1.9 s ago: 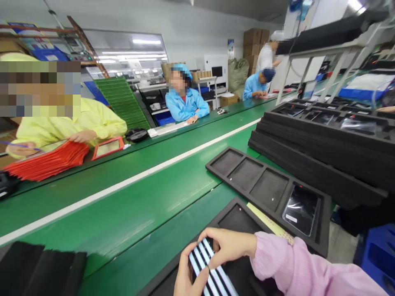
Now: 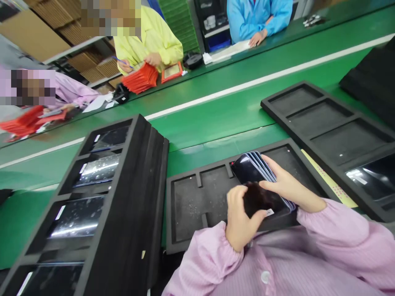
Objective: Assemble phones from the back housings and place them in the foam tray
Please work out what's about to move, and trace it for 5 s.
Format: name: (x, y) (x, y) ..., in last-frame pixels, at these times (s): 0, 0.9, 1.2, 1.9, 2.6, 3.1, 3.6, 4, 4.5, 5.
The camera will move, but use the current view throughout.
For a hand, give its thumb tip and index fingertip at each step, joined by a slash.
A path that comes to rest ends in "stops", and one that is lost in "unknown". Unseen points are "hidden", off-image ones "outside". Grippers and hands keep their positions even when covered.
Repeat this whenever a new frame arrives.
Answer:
blue smartphone: (258, 187) (278, 252) (273, 239) (260, 210) (287, 182) stops
blue smartphone: (267, 179) (275, 252) (269, 239) (250, 218) (285, 245) (270, 244) (261, 231) (271, 189) (243, 174) (243, 174)
blue smartphone: (271, 179) hidden hidden hidden hidden hidden hidden (234, 219) (256, 235) (253, 242)
left hand: (267, 214)/(251, 193) (274, 266)/(268, 228) (257, 228)/(259, 209) (241, 206)/(243, 196) (282, 245)/(272, 215) (267, 239)/(264, 217) (247, 209)/(250, 199) (231, 213)/(225, 204) (259, 241)/(253, 214) (253, 237)/(247, 215)

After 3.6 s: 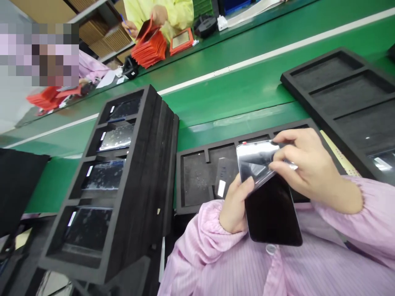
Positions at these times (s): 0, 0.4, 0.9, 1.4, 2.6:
blue smartphone: (269, 193) (282, 161) (256, 144) stops
blue smartphone: hidden (241, 187) (262, 201) (260, 202) (224, 176)
left hand: (256, 175)/(259, 170) (238, 181)/(233, 175) (264, 205)/(261, 184) (260, 199)/(255, 182) (199, 199)/(200, 190)
right hand: (273, 159)/(280, 164) (282, 142)/(278, 140) (271, 143)/(262, 144) (313, 238)/(268, 236) (225, 168)/(233, 167)

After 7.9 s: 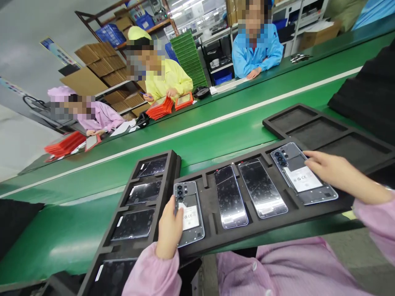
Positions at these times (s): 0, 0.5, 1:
left hand: (177, 208)/(173, 197) (239, 200)/(232, 176) (221, 202)/(217, 185)
right hand: (314, 156)/(307, 152) (253, 184)/(243, 170) (269, 182)/(262, 170)

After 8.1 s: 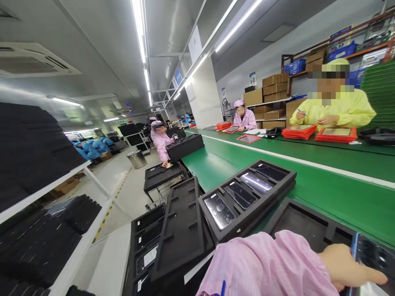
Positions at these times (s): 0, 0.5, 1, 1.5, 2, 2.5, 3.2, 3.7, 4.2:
stack of four blue smartphones: (374, 267) (386, 289) outside outside (378, 286) (373, 281) (385, 273) outside outside
left hand: outside/(370, 276) outside/(368, 249) outside/(352, 246) outside/(350, 243) (365, 234)/(366, 235) (377, 223)/(386, 239) (381, 221)/(381, 227) outside/(369, 267) outside

